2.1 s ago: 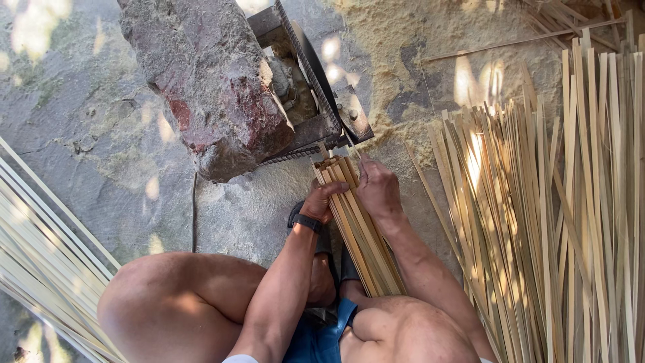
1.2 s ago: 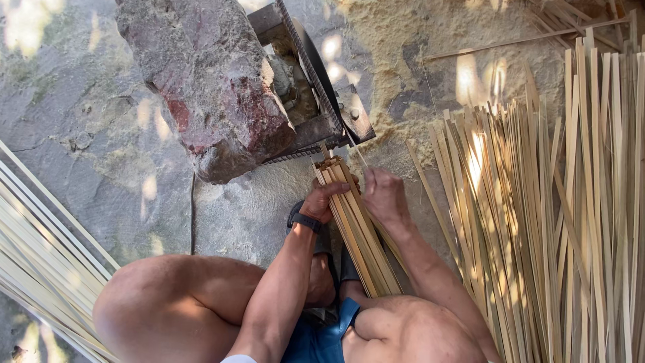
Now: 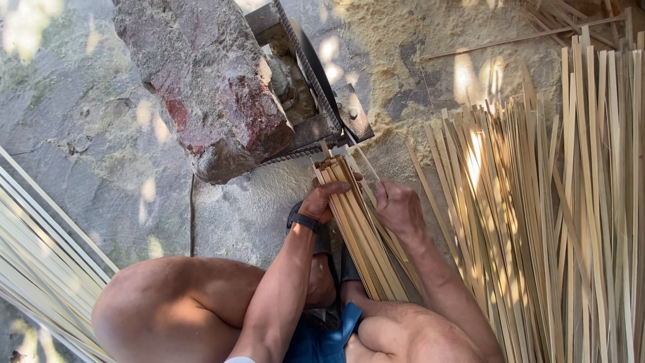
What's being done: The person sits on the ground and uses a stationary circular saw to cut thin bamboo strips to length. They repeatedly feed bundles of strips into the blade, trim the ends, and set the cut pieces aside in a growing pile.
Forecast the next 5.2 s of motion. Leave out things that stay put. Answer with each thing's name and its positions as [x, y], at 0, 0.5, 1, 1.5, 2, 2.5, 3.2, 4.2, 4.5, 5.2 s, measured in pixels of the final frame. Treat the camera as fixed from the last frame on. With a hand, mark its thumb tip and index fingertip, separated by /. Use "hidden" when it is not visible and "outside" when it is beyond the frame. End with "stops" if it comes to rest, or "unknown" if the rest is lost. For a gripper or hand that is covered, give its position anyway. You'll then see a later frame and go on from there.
thin bamboo strip: [401, 217] [387, 209] hidden hidden hidden hidden hidden hidden hidden hidden
thin bamboo strip: hidden hidden [388, 230] [398, 219] [390, 207] hidden hidden hidden hidden hidden
right hand: [376, 184]/[376, 181] [368, 173]/[368, 178] [382, 221]/[383, 210] [372, 179]/[370, 172] [366, 169]/[365, 165] [383, 221]/[383, 213] [378, 184]/[374, 187] [467, 179]/[463, 166] [491, 148]/[473, 141] [367, 173]/[367, 172]

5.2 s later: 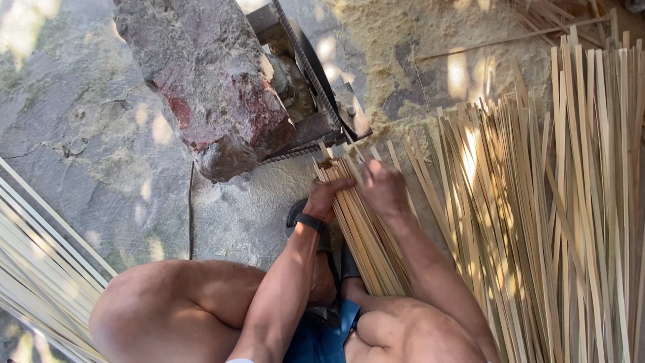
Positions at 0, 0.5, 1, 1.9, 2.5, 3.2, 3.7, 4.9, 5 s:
thin bamboo strip: hidden hidden hidden hidden hidden [393, 209] [380, 194] hidden hidden
left hand: [350, 182]/[350, 175] [352, 182]/[353, 178] [347, 181]/[343, 179] [351, 182]/[323, 177] [353, 182]/[352, 177] [348, 183]/[330, 180] [336, 179]/[349, 181] [355, 185]/[354, 179] [354, 186]/[356, 174]
right hand: [367, 172]/[367, 171] [380, 198]/[380, 189] [364, 166]/[364, 172] [373, 180]/[374, 169] [369, 213]/[373, 202] [375, 179]/[372, 180] [353, 147]/[354, 159] [377, 220]/[380, 210] [377, 220]/[378, 213]

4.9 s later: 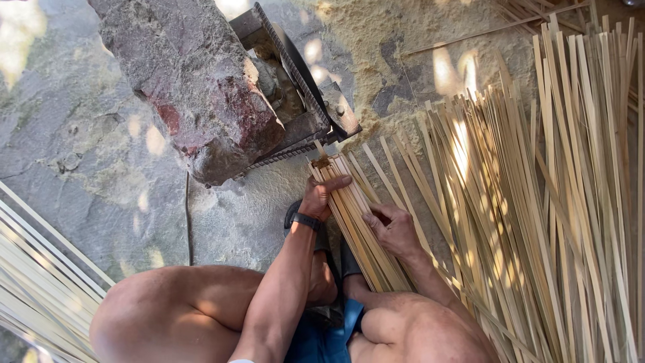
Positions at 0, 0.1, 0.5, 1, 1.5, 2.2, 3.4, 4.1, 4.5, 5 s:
bundle of bamboo strips: [356, 226] [358, 229] [412, 256] [375, 258] [371, 233] [368, 238] [367, 237] [373, 245] [371, 234] [371, 236]
thin bamboo strip: [379, 222] [378, 228] [438, 256] [419, 240] [392, 208] [403, 207] hidden hidden hidden hidden
left hand: [346, 182]/[345, 176] [345, 182]/[347, 171] [403, 191]/[402, 185] [332, 176]/[345, 175] [338, 166]/[340, 165] [333, 174]/[339, 170] [337, 168]/[341, 168] [334, 177]/[339, 163] [343, 166]/[346, 164] [340, 167]/[343, 166]
right hand: [370, 215]/[372, 205] [370, 215]/[370, 208] [419, 233]/[425, 222] [383, 193]/[380, 182] [353, 157]/[354, 145] [382, 180]/[384, 170] [353, 163]/[354, 152] [374, 186]/[374, 173] [378, 185]/[377, 174] [359, 165]/[358, 160]

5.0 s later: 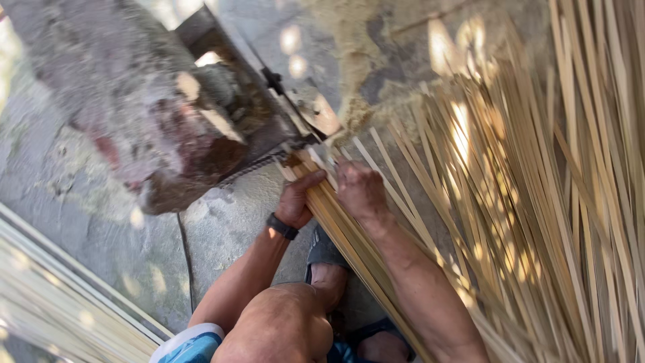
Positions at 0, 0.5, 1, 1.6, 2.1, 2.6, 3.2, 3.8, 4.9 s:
bundle of bamboo strips: [357, 247] [373, 309] [397, 301] [395, 288] [352, 257] [352, 248] [354, 247] [351, 243] [351, 249]
thin bamboo strip: hidden hidden hidden hidden [386, 249] [386, 220] hidden hidden hidden
left hand: [318, 174]/[322, 172] [251, 235]/[252, 230] [315, 190]/[317, 179] [307, 181]/[313, 160] [311, 180]/[316, 168] [310, 176]/[315, 171] [317, 169]/[323, 168] [317, 175]/[318, 167] [317, 174]/[318, 167]
right hand: [338, 171]/[338, 163] [343, 224]/[341, 223] [352, 284]/[365, 240] [344, 269]/[366, 237] [343, 216]/[347, 207] [352, 185]/[349, 172] [353, 200]/[360, 180] [327, 159]/[329, 153] [330, 164]/[331, 152]

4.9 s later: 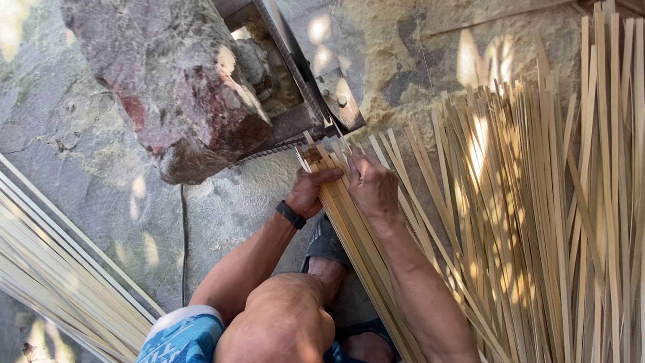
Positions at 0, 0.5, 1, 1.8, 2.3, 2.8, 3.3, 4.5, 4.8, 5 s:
left hand: [339, 172]/[339, 165] [333, 176]/[338, 168] [335, 174]/[335, 164] [335, 176]/[336, 166] [337, 178]/[340, 170] [332, 173]/[326, 162] [332, 179]/[335, 162] [334, 174]/[336, 158] [336, 174]/[339, 163] [332, 179]/[341, 160]
right hand: [352, 164]/[354, 152] [373, 206]/[375, 195] [349, 159]/[350, 157] [347, 157]/[350, 159] [373, 198]/[372, 180] [349, 157]/[348, 141] [363, 190]/[365, 180] [344, 155]/[347, 142] [362, 202]/[367, 186] [362, 210]/[361, 202]

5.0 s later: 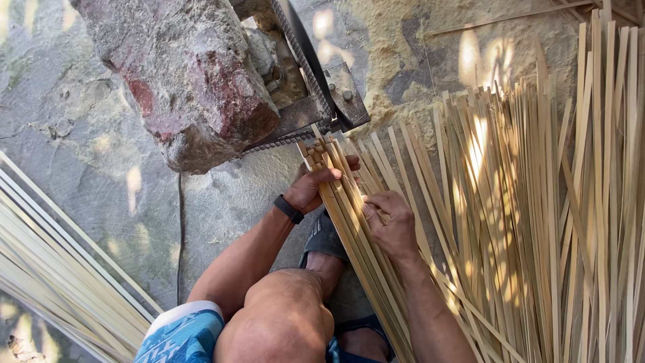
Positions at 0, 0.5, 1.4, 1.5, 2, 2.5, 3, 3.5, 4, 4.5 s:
left hand: [336, 174]/[346, 155] [335, 179]/[338, 166] [337, 170]/[343, 167] [340, 172]/[342, 166] [348, 178]/[353, 176] [333, 180]/[341, 170] [341, 173]/[344, 167] [345, 174]/[346, 167] [343, 169]/[345, 165] [350, 168]/[348, 164]
right hand: [365, 205]/[364, 197] [373, 183]/[374, 172] [364, 172]/[364, 162] [358, 163]/[360, 153] [375, 203]/[376, 191] [385, 188]/[385, 176] [356, 157]/[359, 150] [378, 199]/[379, 184] [369, 169]/[372, 164] [374, 201]/[379, 183]

